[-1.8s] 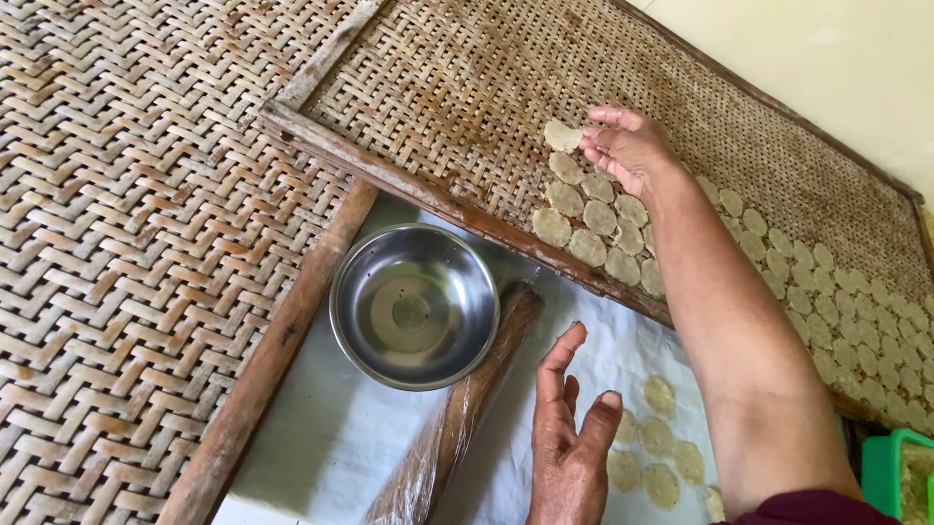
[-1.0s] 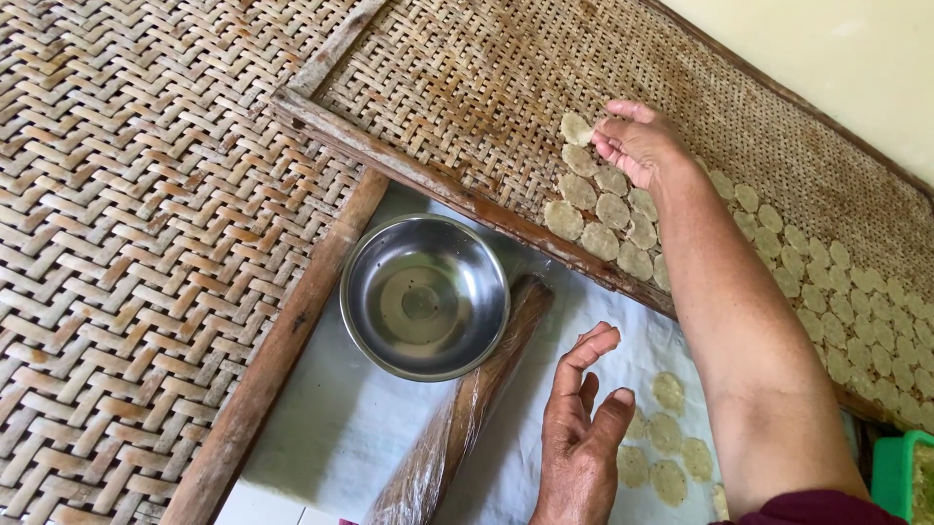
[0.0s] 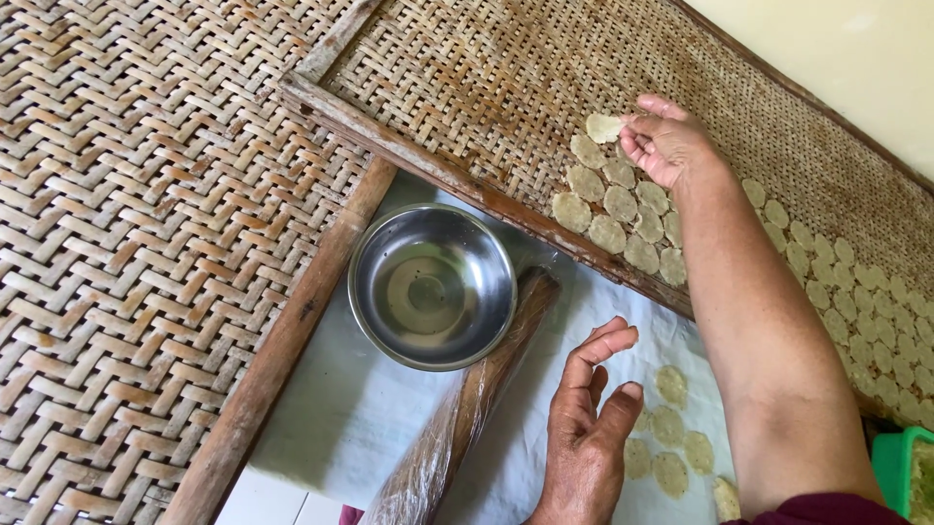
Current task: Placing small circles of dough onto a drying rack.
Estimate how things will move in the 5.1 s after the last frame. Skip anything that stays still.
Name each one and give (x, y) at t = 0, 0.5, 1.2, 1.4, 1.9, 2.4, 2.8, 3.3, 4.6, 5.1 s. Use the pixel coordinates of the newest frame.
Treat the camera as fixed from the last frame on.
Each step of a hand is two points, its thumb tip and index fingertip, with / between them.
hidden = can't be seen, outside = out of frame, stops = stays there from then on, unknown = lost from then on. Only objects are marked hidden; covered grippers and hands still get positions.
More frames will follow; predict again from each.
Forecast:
left hand: (635, 391)/(635, 338) (635, 393)/(637, 339) (631, 389)/(633, 334) (626, 390)/(630, 336) (599, 371)/(598, 315) (602, 372)/(606, 317) (610, 370)/(607, 316) (608, 370)/(608, 317) (611, 372)/(612, 322) (613, 374)/(614, 323)
right hand: (630, 120)/(637, 99) (634, 141)/(618, 100) (634, 131)/(618, 102) (653, 137)/(639, 105) (729, 319)/(735, 312) (658, 389)/(673, 377) (671, 384)/(679, 362) (717, 393)/(698, 379) (678, 377)/(670, 360) (651, 385)/(664, 361)

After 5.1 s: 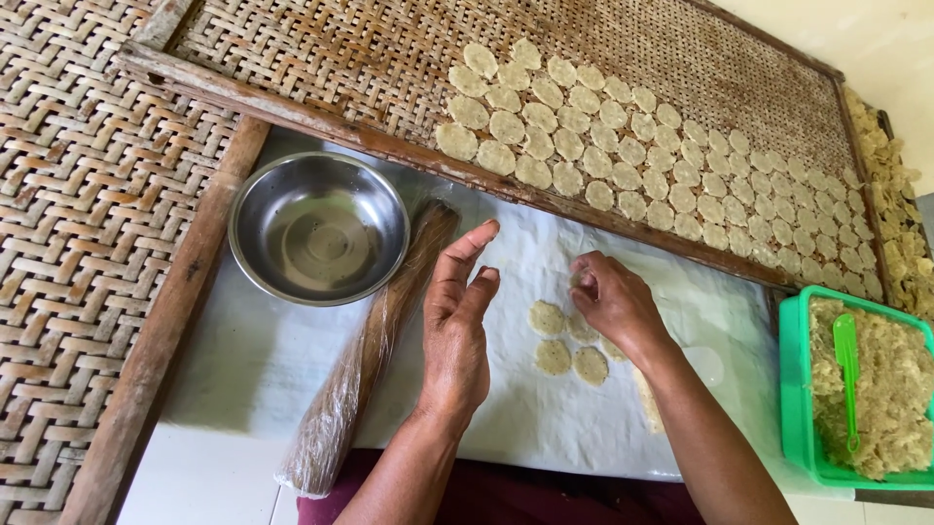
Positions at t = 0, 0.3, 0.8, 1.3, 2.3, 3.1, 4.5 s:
small dough circle: (582, 283) (590, 285) (616, 276) (617, 199) (491, 22) (496, 34) (498, 36)
left hand: (494, 275)/(491, 231) (495, 276)/(491, 231) (495, 281)/(493, 232) (503, 287)/(504, 232) (516, 319)/(527, 256) (516, 311)/(524, 250) (507, 309)/(516, 249)
right hand: (567, 294)/(577, 270) (603, 290)/(594, 268) (635, 275)/(623, 265) (653, 177)/(624, 182) (513, 21)/(508, 11) (527, 49)/(515, 32) (552, 68)/(535, 53)

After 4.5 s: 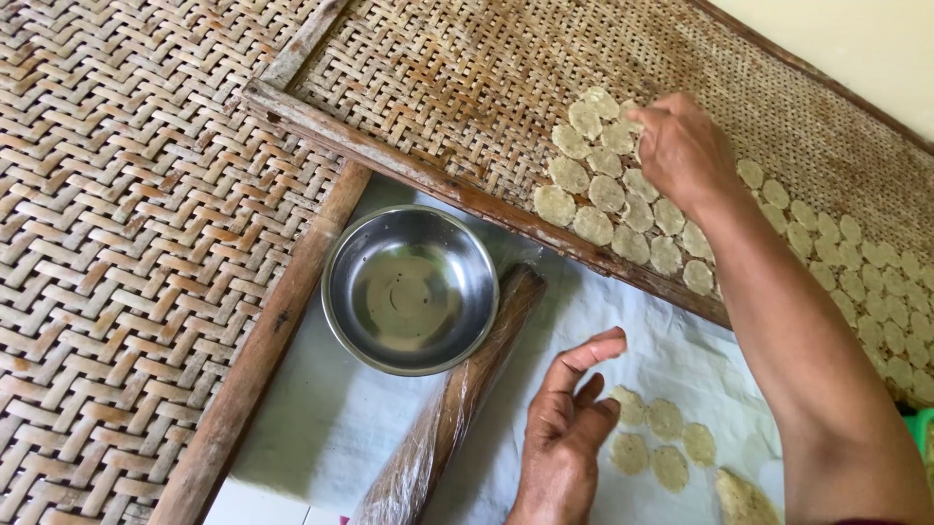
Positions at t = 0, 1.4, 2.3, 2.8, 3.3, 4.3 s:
left hand: (609, 421)/(624, 353) (620, 383)/(636, 374) (601, 382)/(626, 344) stops
right hand: (656, 141)/(637, 123) (696, 438)/(706, 430) (713, 427)/(707, 412) (684, 430)/(701, 412) (714, 434)/(696, 422) (711, 433)/(695, 424)

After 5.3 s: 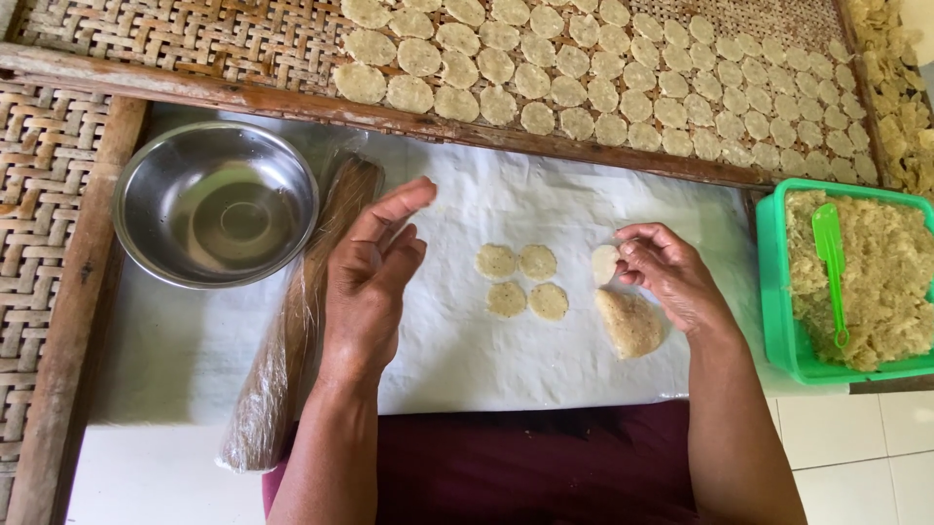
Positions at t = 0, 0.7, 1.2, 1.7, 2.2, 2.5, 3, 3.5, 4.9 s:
small dough circle: (604, 264) (322, 60) (275, 63) (287, 71) stops
left hand: (417, 244)/(424, 201) (461, 324)/(465, 306) (465, 335)/(469, 310) (467, 336)/(470, 309) (467, 336)/(470, 309) (469, 338)/(471, 309) (438, 297)/(447, 278) (424, 260)/(418, 260) (433, 263)/(434, 239)
right hand: (625, 249)/(617, 241) (357, 38)/(346, 17) (331, 54)/(313, 26) (351, 65)/(324, 37) (367, 73)/(330, 47) (365, 66)/(325, 50) (417, 71)/(378, 43) (543, 270)/(547, 260) (547, 287)/(552, 274)

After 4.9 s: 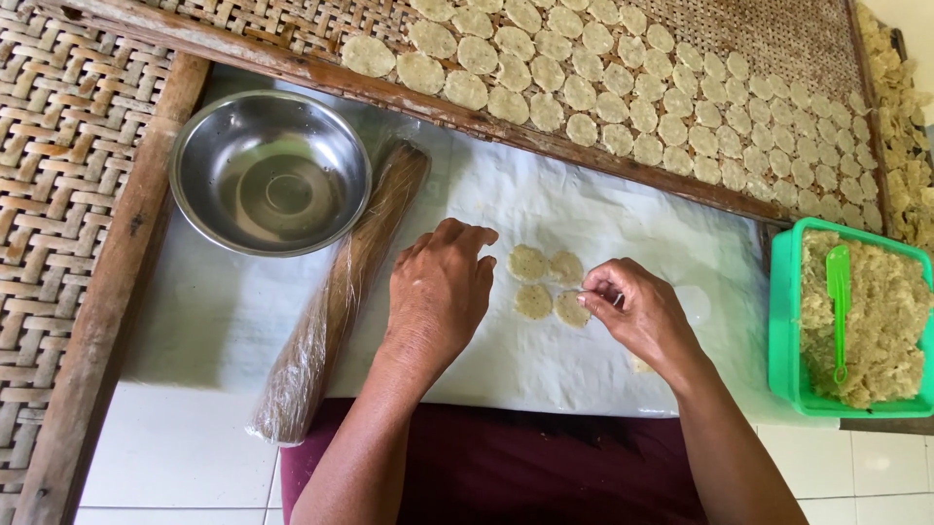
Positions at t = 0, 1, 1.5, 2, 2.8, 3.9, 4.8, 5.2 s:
small dough circle: (565, 267) (565, 267) (565, 267) (563, 271) (575, 274) (548, 233) (566, 238) (566, 236)
left hand: (484, 264)/(485, 240) (486, 263)/(488, 239) (487, 268)/(488, 242) (488, 266)/(487, 243) (489, 266)/(490, 239) (491, 218)/(522, 199) (493, 225)/(537, 197) (491, 225)/(532, 193)
right hand: (581, 300)/(587, 288) (593, 262)/(573, 246) (579, 265)/(565, 253) (579, 269)/(564, 262) (592, 278)/(573, 246) (603, 292)/(533, 277) (539, 322)/(544, 303) (535, 320)/(528, 299)

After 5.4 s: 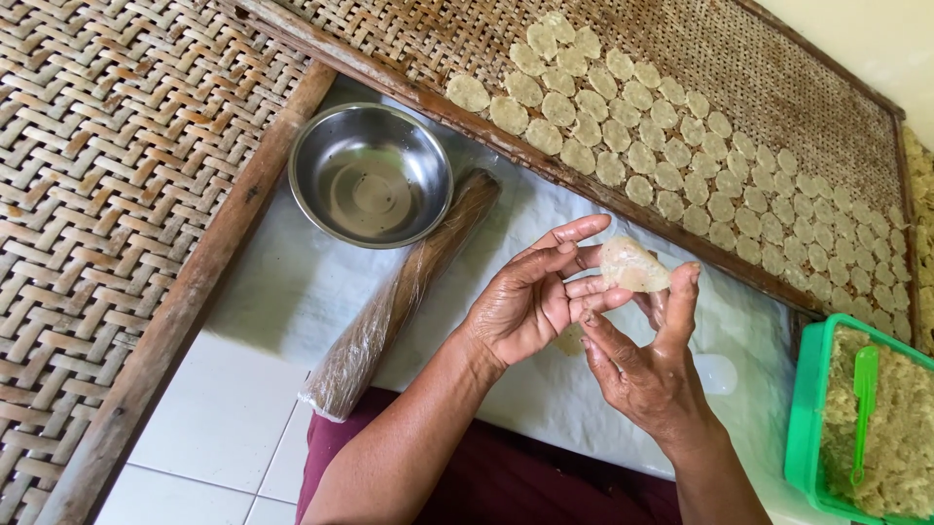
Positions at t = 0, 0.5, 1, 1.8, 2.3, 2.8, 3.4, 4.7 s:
small dough circle: (632, 265) (630, 276) (623, 300) (558, 110) (483, 58) (503, 70) (482, 54) (502, 72)
left hand: (566, 244)/(602, 221) (579, 249)/(611, 221) (606, 274)/(625, 252) (544, 242)/(545, 208) (542, 239)/(545, 203) (546, 246)/(556, 210) (543, 246)/(551, 208) (546, 268)/(555, 212)
right hand: (591, 335)/(589, 314) (656, 305)/(708, 237) (661, 296)/(680, 232) (596, 90)/(602, 34) (513, 63)/(528, 13) (532, 73)/(546, 22) (508, 52)/outside (546, 96)/outside

